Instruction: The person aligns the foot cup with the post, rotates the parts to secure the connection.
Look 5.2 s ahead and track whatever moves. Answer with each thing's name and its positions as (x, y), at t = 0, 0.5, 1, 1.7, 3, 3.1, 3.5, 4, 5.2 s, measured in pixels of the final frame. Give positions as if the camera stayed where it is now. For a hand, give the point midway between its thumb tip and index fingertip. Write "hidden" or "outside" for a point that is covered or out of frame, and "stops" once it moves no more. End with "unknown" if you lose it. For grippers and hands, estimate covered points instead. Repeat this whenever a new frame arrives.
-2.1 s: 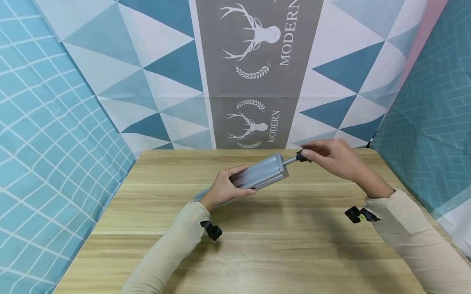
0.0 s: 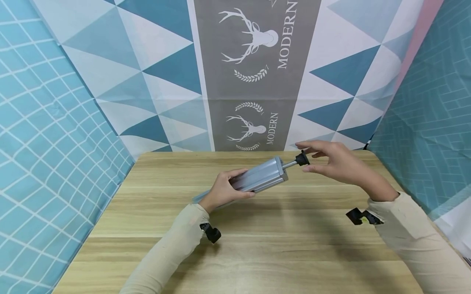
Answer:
black foot cup with threaded stem: (300, 160) (299, 161) (296, 155) (294, 155) (294, 153) (294, 153) (294, 152) stops
right hand: (297, 157) (298, 155) (296, 156) (293, 150) (298, 144) (297, 147) (293, 152) (293, 150) (292, 148)

